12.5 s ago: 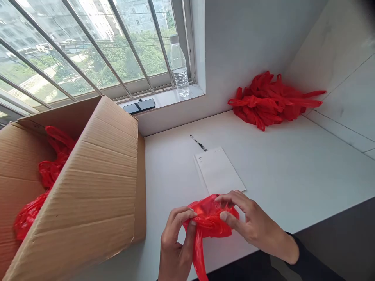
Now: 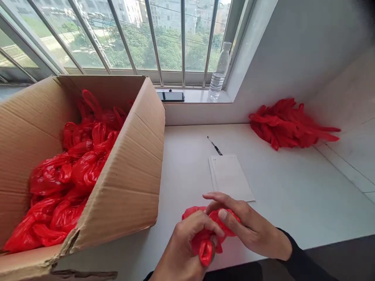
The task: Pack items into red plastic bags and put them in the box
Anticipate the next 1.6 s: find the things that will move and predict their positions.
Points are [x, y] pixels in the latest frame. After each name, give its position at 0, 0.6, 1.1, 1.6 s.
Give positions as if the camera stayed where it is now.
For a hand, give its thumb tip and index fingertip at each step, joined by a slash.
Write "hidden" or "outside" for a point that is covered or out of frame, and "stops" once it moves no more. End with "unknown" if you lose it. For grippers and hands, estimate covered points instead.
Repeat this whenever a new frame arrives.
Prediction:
red plastic bag: [209, 226] [218, 226] [210, 223] [211, 220]
left hand: [215, 245]/[222, 243] [197, 224]/[203, 202] [209, 231]/[213, 208] [210, 227]/[215, 207]
right hand: [221, 212]/[206, 199] [222, 209]/[220, 215] [225, 212]/[215, 200] [221, 220]/[211, 204]

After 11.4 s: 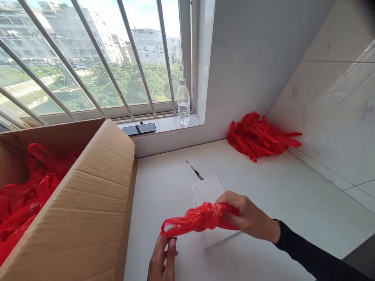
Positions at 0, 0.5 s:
red plastic bag: [205, 217] [201, 266]
right hand: [225, 212]/[216, 211] [219, 254]/[210, 249]

